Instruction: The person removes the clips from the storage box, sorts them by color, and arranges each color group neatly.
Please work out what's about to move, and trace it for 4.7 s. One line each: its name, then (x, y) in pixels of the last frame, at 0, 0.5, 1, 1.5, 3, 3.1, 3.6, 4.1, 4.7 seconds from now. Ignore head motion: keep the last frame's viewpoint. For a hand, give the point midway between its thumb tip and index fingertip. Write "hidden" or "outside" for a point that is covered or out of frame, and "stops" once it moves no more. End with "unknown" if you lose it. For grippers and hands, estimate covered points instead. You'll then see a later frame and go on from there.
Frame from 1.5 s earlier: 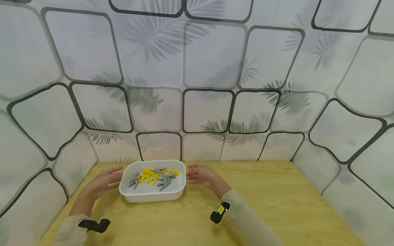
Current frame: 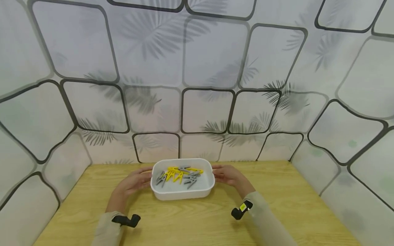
gray clothespin: (195, 175) (195, 175) (195, 175) (195, 175) (206, 153) (212, 152) (227, 159) (229, 168) (226, 171)
right hand: (210, 169) (208, 165) (198, 172) (198, 170) (212, 152) (217, 152) (232, 163) (233, 172) (232, 174)

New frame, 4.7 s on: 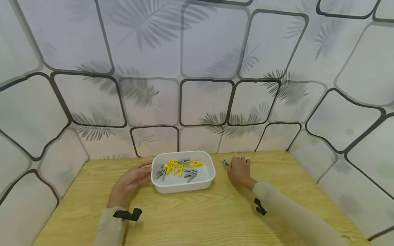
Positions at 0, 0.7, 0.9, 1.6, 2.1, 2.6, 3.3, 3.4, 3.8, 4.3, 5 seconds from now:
gray clothespin: (191, 176) (191, 176) (191, 176) (191, 176) (191, 176) (189, 174) (186, 174) (186, 174) (186, 170) (187, 163) (205, 152)
right hand: (231, 166) (229, 164) (225, 158) (193, 165) (187, 178) (186, 176) (184, 178) (184, 177) (186, 172) (188, 163) (207, 153)

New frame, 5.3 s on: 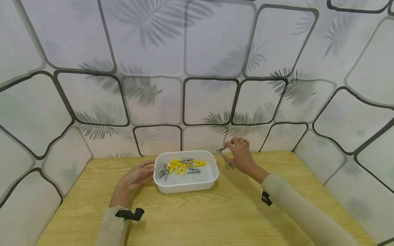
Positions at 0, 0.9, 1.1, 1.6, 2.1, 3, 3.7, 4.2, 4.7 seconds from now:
gray clothespin: (221, 150) (240, 163) (239, 164) stops
right hand: (223, 152) (243, 165) (243, 166) (241, 167) (238, 167) (237, 166) (220, 153) (195, 162) (189, 170)

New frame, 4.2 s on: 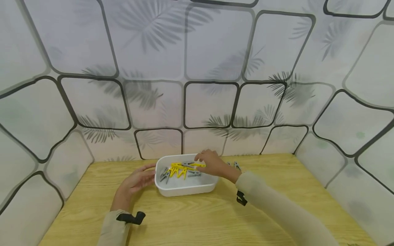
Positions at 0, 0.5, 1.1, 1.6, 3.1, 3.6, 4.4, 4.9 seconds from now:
gray clothespin: (195, 174) (195, 174) (192, 174) (191, 174) (208, 159) (235, 152) (249, 165) (247, 166)
right hand: (196, 165) (190, 173) (189, 178) (187, 178) (209, 159) (236, 152) (250, 165) (249, 169)

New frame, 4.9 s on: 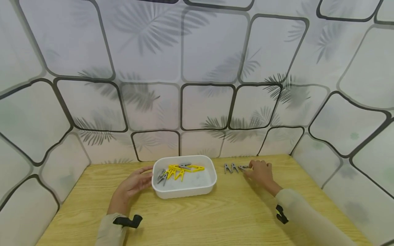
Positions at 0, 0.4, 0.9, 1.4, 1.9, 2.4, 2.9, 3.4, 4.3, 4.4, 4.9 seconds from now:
right hand: (246, 170) (245, 170) (243, 171) (242, 170) (242, 170) (241, 164) (219, 154) (196, 158) (188, 167) stops

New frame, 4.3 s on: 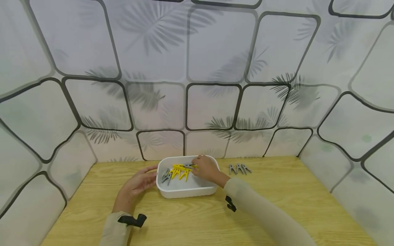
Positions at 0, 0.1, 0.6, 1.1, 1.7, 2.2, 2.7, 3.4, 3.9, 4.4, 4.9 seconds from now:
gray clothespin: (189, 166) (189, 166) (189, 166) (188, 166) (190, 166) (195, 162) (222, 155) (255, 164) (252, 168) stops
right hand: (193, 167) (193, 167) (193, 168) (193, 170) (194, 169) (200, 165) (226, 160) (259, 167) (256, 172) (253, 173) (251, 174)

